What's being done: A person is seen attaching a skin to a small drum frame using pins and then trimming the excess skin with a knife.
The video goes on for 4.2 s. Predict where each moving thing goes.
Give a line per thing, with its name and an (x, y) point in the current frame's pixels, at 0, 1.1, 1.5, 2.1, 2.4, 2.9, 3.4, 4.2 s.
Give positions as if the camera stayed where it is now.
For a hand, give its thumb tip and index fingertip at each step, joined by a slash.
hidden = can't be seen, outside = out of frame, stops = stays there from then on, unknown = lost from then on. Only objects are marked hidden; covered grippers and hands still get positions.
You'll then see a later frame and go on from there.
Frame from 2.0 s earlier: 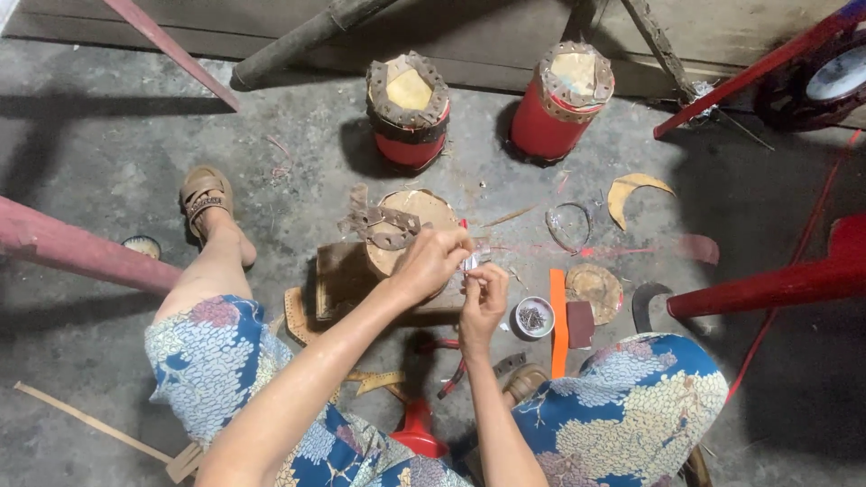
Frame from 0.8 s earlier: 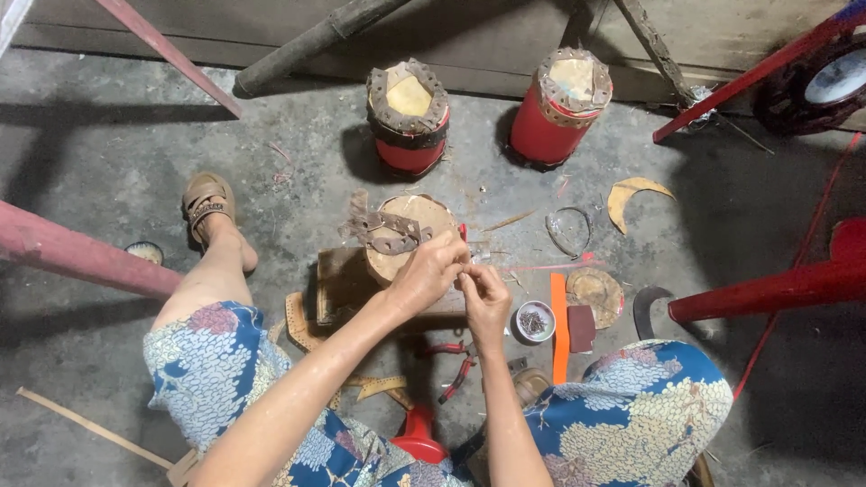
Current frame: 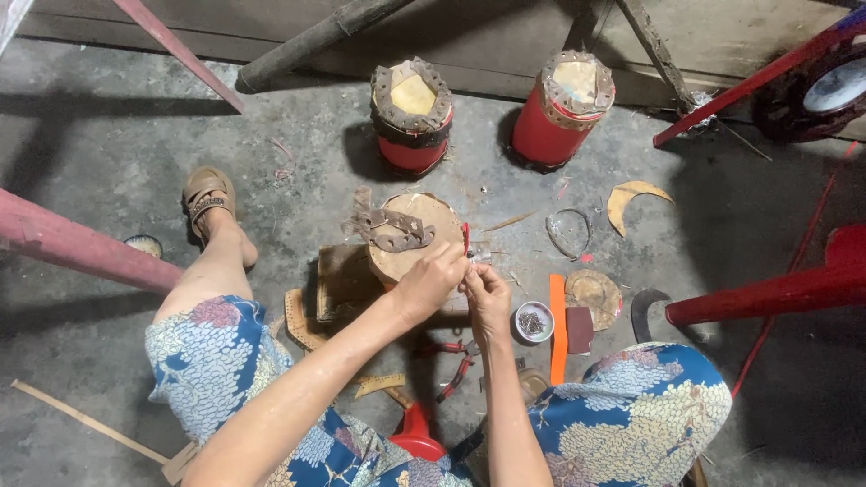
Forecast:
small orange drum with tan skin: (414, 233) (414, 233) (414, 233) (414, 233) (414, 233) (414, 233) (414, 233) (422, 248)
left hand: (465, 279)/(456, 278) (450, 278)/(457, 275) (442, 275)/(455, 278) (452, 279)/(452, 278) (464, 268)/(465, 268) (462, 267)/(465, 268) (460, 276)/(461, 277) (381, 219)/(365, 201)
right hand: (465, 266)/(464, 268) (465, 268)/(468, 272) (475, 274)/(479, 284) (471, 277)/(474, 286) (493, 266)/(487, 278) (490, 261)/(486, 277) (483, 265)/(481, 279) (466, 232)/(473, 228)

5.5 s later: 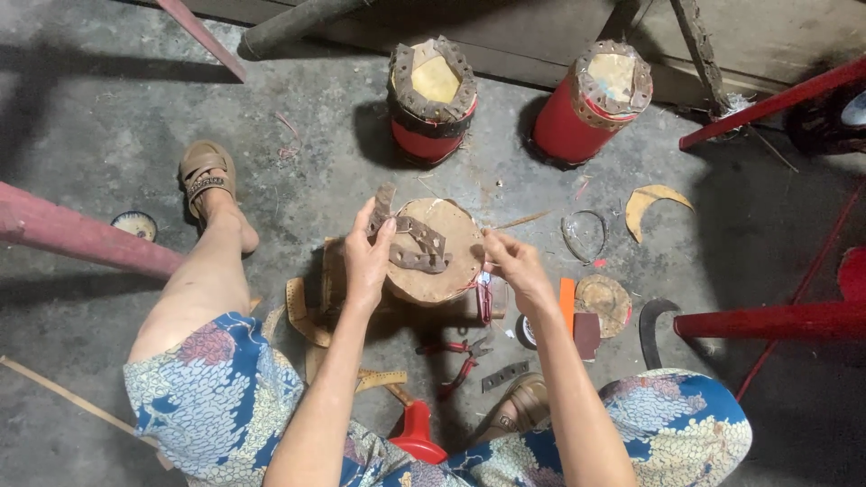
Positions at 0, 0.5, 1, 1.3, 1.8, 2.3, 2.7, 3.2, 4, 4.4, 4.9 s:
brown perforated leather strip: (411, 234) (418, 247) (420, 246) (420, 243) (430, 244) (411, 234) (401, 236) stops
red-handled pliers: (483, 295) (483, 295) (483, 295) (483, 295) (483, 295) (485, 287) (461, 344) (482, 317) (479, 312) stops
left hand: (392, 220)/(373, 196) (395, 226)/(379, 196) (404, 218)/(393, 204) (398, 215)/(390, 204) (415, 241)/(411, 218) (462, 282)/(466, 275) (459, 279)/(458, 277) (468, 282)/(463, 278) stops
right hand: (482, 234)/(481, 230) (469, 244)/(480, 231) (470, 244)/(481, 224) (477, 236)/(483, 222) (508, 288)/(499, 302) (472, 307)/(487, 295) (447, 354)/(456, 344) (463, 322)/(483, 308) (461, 312)/(474, 308) (461, 310)/(476, 303) (463, 304)/(474, 311)

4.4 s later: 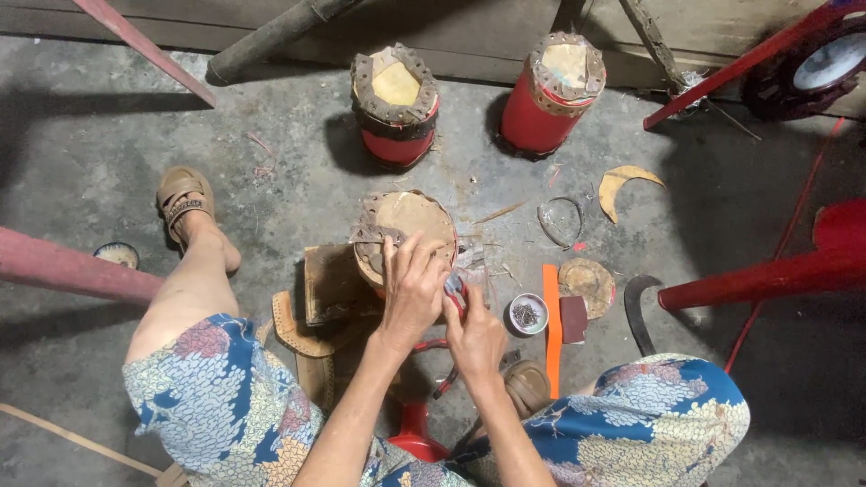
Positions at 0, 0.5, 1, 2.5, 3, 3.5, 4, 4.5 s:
red-handled pliers: (456, 294) (456, 293) (456, 287) (456, 289) (477, 313) (455, 309) (456, 297) (461, 310)
right hand: (444, 300)/(458, 292) (445, 295)/(458, 301) (445, 295)/(461, 292) (443, 292)/(458, 297) (488, 301)/(461, 313) (466, 294)/(437, 312) (463, 277)/(446, 306) (470, 301)/(449, 326)

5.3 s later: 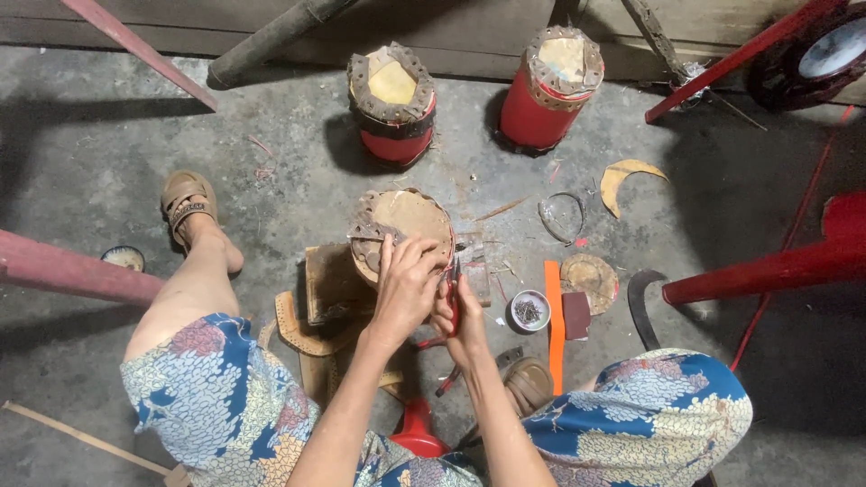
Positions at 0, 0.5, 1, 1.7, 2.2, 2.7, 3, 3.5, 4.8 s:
brown perforated leather strip: (371, 231) (371, 231) (391, 238) (391, 238) (391, 238) (391, 238) (391, 238) (389, 233) (398, 203)
red-handled pliers: (453, 289) (448, 281) (467, 259) (466, 278) stops
left hand: (440, 280)/(446, 266) (439, 281)/(446, 266) (340, 226)/(328, 207) (356, 225)/(360, 204) (362, 226)/(367, 209) (335, 224)/(360, 203) (347, 235)/(365, 215) (372, 222)/(366, 201) (388, 238)/(372, 199)
right hand: (467, 272)/(443, 292) (460, 272)/(444, 296) (462, 267)/(476, 259) (479, 226)/(479, 205) (434, 197)/(423, 190) (466, 219)/(465, 199) (454, 220)/(449, 203) (412, 245)/(421, 235) (416, 263)/(410, 249)

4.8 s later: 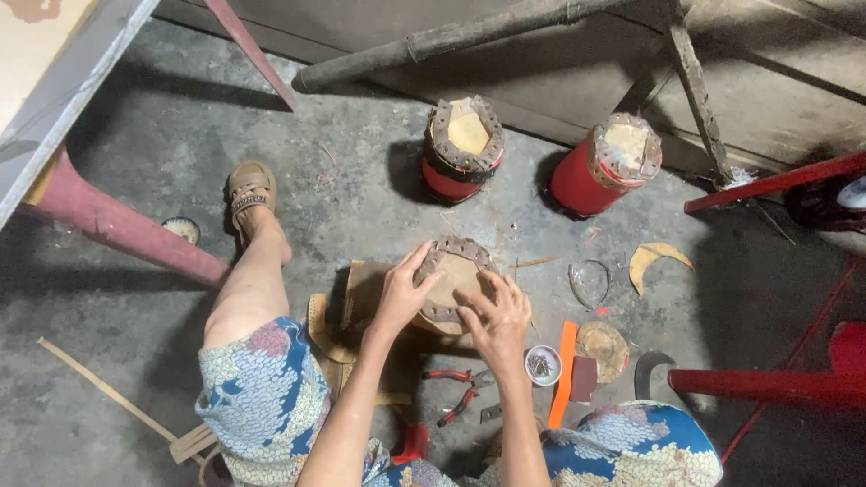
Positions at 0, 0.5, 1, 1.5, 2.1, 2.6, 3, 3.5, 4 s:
U-shaped tan hide strip: (319, 338) (319, 338) (319, 338) (319, 338) (317, 321) (282, 312) (280, 288) (280, 311) (280, 311)
left hand: (439, 278)/(434, 240) (431, 279)/(428, 243) (438, 239)/(446, 230) (395, 222)/(399, 211) (301, 323)/(297, 318) (287, 330)/(287, 333) (276, 295)/(276, 291) (340, 357)/(311, 371) (310, 341)/(283, 345)
right hand: (460, 307)/(457, 293) (452, 329)/(454, 313) (494, 280)/(499, 260) (546, 298)/(546, 287) (534, 326)/(547, 322) (545, 334)/(553, 327) (538, 332)/(545, 322) (525, 326)/(534, 316) (528, 329)/(534, 320)

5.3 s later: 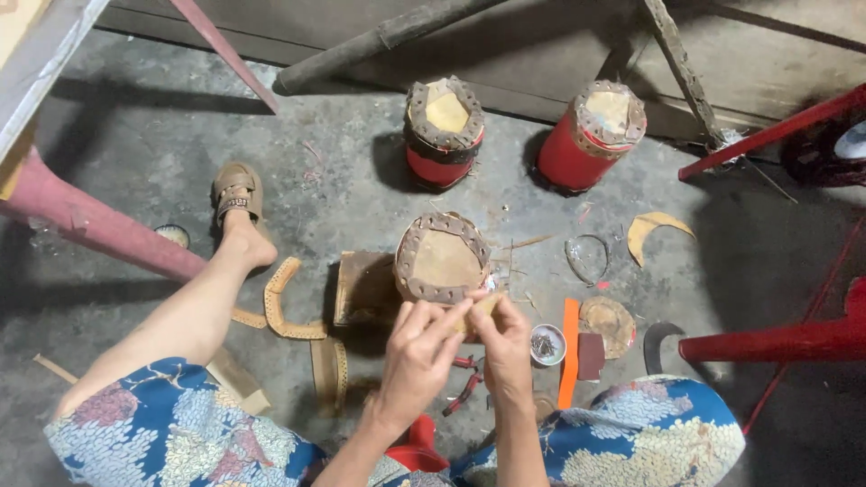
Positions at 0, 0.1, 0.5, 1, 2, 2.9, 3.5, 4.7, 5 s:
short pale hide strip: (476, 311) (462, 317) (467, 323) (523, 287) (509, 362) (493, 357) (448, 355) (466, 387) hidden
left hand: (460, 331)/(466, 296) (445, 323)/(437, 286) (439, 318)/(443, 315) (434, 313)/(447, 297) (488, 353)/(480, 361) (470, 341)/(471, 359) (442, 343)/(440, 358) (471, 361)/(469, 369) (443, 361)/(447, 366)
right hand: (470, 309)/(466, 303) (487, 303)/(484, 301) (499, 310)/(491, 301) (553, 320)/(529, 326) (528, 335)/(521, 342) (519, 335)/(516, 310) (438, 367)/(440, 355) (472, 354)/(469, 365) (433, 373)/(445, 386)

